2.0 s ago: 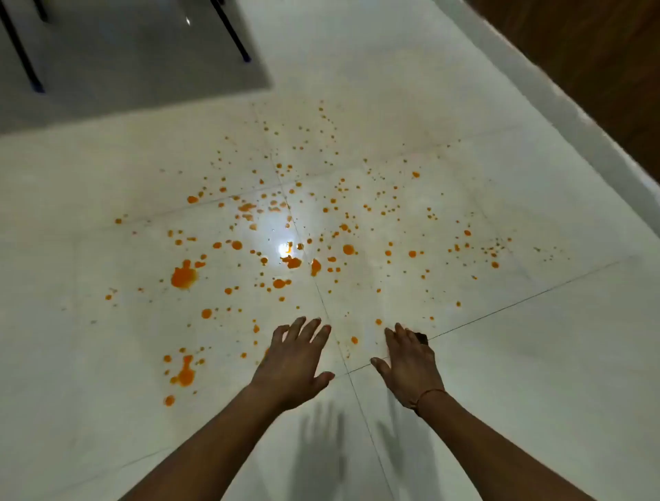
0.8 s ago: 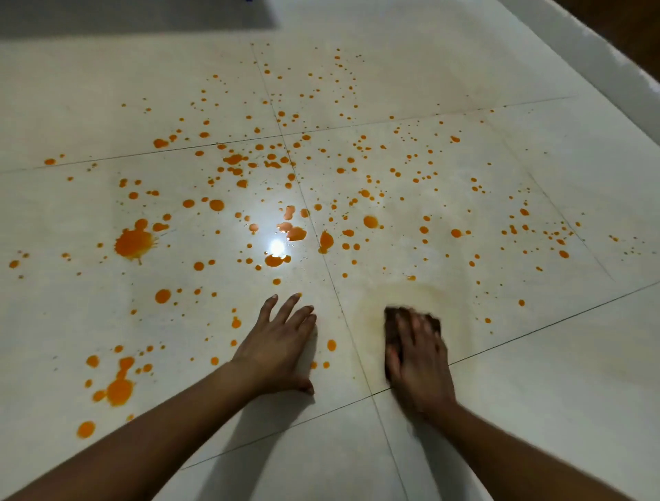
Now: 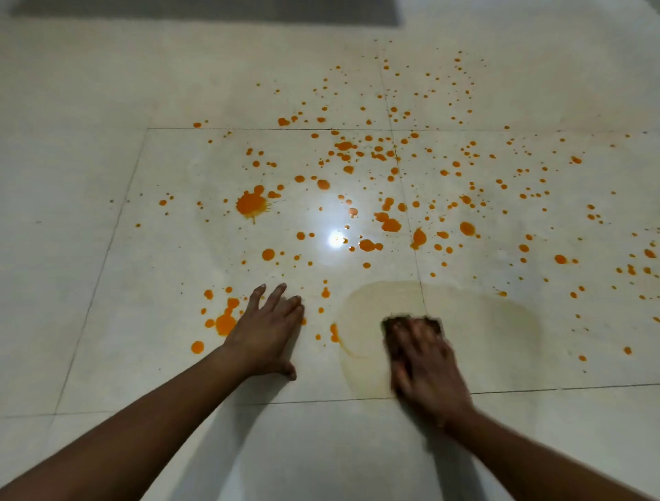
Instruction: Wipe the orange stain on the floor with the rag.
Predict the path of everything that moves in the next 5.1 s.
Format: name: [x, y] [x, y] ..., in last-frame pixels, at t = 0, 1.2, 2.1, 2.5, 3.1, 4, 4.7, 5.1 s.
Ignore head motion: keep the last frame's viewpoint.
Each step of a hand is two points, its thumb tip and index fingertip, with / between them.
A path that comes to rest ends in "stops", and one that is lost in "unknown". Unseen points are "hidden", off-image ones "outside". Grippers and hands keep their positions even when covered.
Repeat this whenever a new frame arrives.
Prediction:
dark brown rag: [411, 335] [335, 333] [259, 272] [236, 290] [221, 380] [185, 399] [147, 330] [230, 262]
left hand: [303, 370]/[303, 295] [214, 390]/[178, 311] [161, 422]/[124, 331] [161, 423]/[124, 332] [160, 423]/[125, 333] [121, 469]/[60, 389] [122, 471]/[51, 394] [173, 405]/[115, 333]
right hand: [398, 363]/[401, 322] [330, 368]/[321, 325] [240, 301]/[246, 267] [219, 322]/[226, 286] [224, 435]/[201, 393] [191, 445]/[169, 408] [147, 368]/[135, 334] [233, 290]/[219, 259]

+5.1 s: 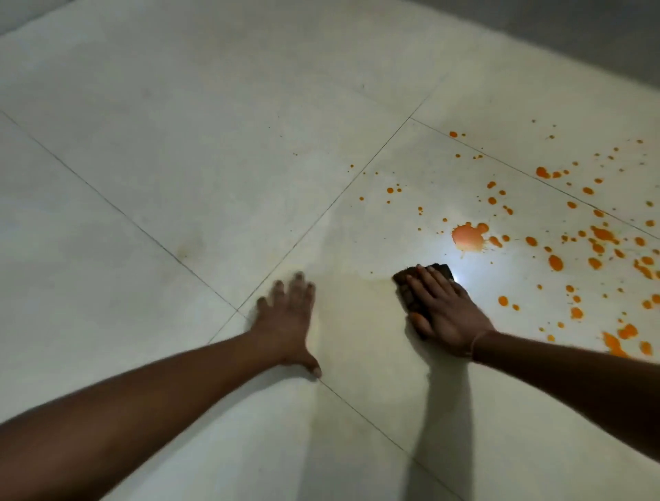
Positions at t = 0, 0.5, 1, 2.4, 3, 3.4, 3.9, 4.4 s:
dark brown rag: [425, 283] [433, 322] [424, 321] [511, 330] [521, 293] [487, 286] [479, 245] [473, 208]
left hand: [318, 374]/[306, 281] [388, 382]/[362, 291] [354, 346]/[340, 261] [437, 359]/[442, 276] [435, 357]/[443, 277] [413, 305]/[441, 242] [388, 250]/[419, 190] [373, 225]/[382, 160]
right hand: [414, 310]/[412, 272] [420, 354]/[418, 312] [412, 362]/[404, 320] [486, 356]/[497, 317] [492, 305]/[509, 275] [463, 311]/[469, 278] [462, 267]/[468, 237] [446, 218]/[465, 197]

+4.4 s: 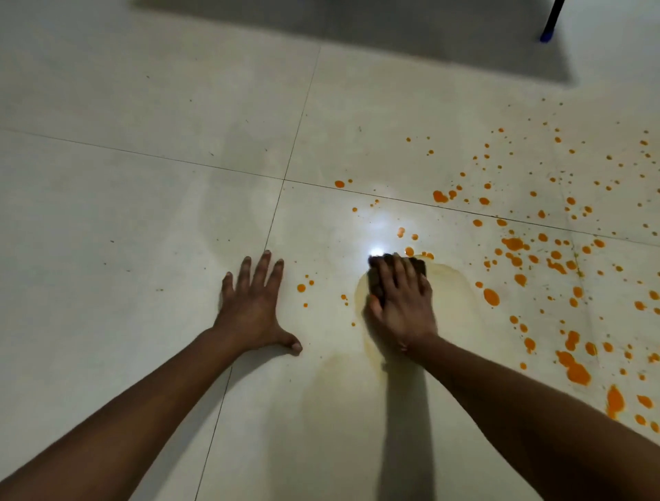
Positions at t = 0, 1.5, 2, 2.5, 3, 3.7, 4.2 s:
dark brown rag: [397, 274] [237, 350] [234, 306] [172, 256] [100, 231] [203, 367] [339, 274]
left hand: [301, 349]/[277, 257] [168, 340]/[137, 314] [140, 343]/[129, 317] [124, 346]/[111, 321] [123, 346]/[114, 321] [128, 343]/[115, 322] [279, 321]/[254, 280]
right hand: [374, 297]/[383, 260] [241, 403]/[221, 358] [240, 348]/[219, 309] [176, 288]/[161, 259] [91, 261]/[88, 236] [213, 420]/[184, 388] [336, 305]/[324, 270]

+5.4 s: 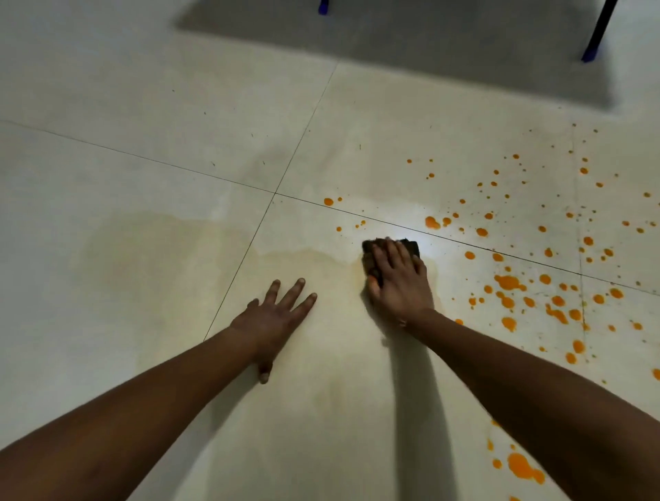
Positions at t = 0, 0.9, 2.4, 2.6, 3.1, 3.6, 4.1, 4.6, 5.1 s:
dark brown rag: [391, 256] [384, 278] [293, 158] [270, 186] [261, 163] [263, 164] [242, 180] [193, 142] [167, 139]
left hand: [263, 379]/[311, 289] [288, 264]/[301, 201] [233, 186]/[233, 170] [229, 185]/[231, 170] [225, 184]/[223, 170] [222, 181]/[220, 169] [214, 214]/[187, 171] [184, 215]/[155, 164] [181, 214]/[156, 165]
right hand: [371, 277]/[374, 244] [371, 304]/[365, 271] [279, 173]/[282, 153] [257, 211]/[255, 185] [255, 183]/[251, 164] [251, 181]/[253, 161] [236, 201]/[232, 185] [192, 164]/[182, 149] [168, 154]/[158, 149]

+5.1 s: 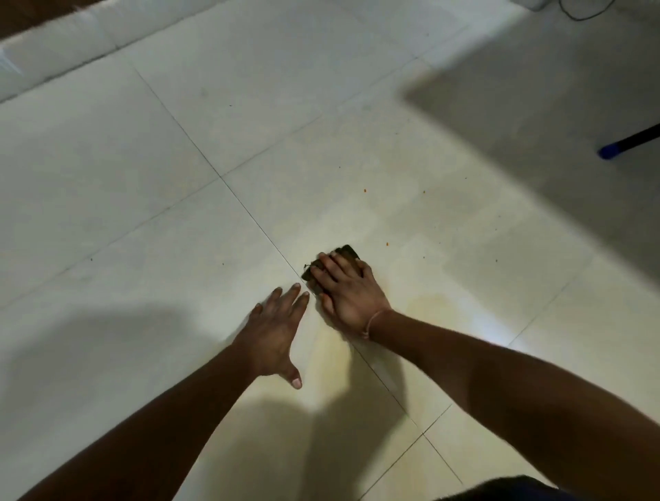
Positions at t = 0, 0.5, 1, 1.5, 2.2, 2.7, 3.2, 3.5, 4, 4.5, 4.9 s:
dark brown rag: [331, 270] [372, 261] [380, 234] [380, 148] [387, 153] [456, 228] [492, 207] [431, 148] [409, 132] [464, 178] [505, 237]
left hand: [300, 385]/[304, 293] [323, 307]/[317, 236] [337, 282]/[326, 210] [336, 282]/[320, 204] [334, 277]/[321, 200] [331, 279]/[379, 215] [390, 214]/[397, 170] [378, 157]/[378, 140] [367, 164]/[372, 147] [376, 160]/[371, 147] [445, 183]/[437, 147]
right hand: [324, 297]/[315, 271] [364, 285]/[355, 258] [376, 264]/[366, 235] [361, 161]/[364, 143] [378, 170]/[374, 151] [443, 249]/[442, 218] [472, 219]/[477, 197] [415, 160]/[417, 143] [398, 146]/[398, 130] [441, 188]/[451, 170] [480, 251]/[489, 228]

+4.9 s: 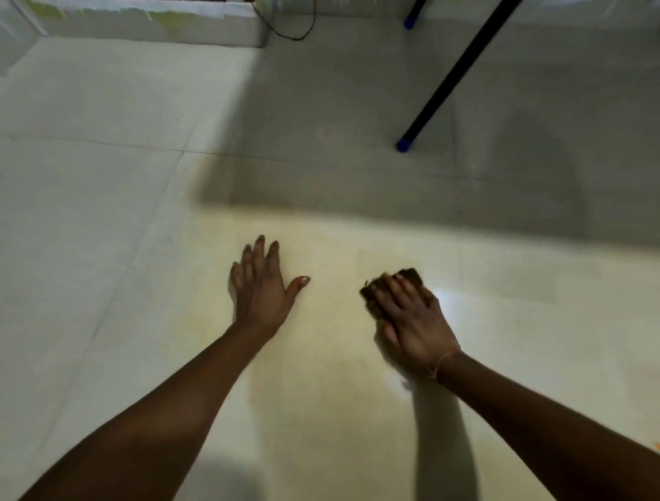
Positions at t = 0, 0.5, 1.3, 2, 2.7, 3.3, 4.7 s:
dark brown rag: [393, 290] [510, 290] [520, 392] outside outside outside outside
left hand: [305, 275]/[272, 242] [417, 332]/[398, 242] [508, 324]/[520, 288] [623, 387]/[619, 348] [654, 448]/outside outside outside
right hand: [384, 323]/[374, 287] [503, 320]/[489, 283] [501, 431]/[497, 382] [629, 500]/[633, 451] outside outside outside

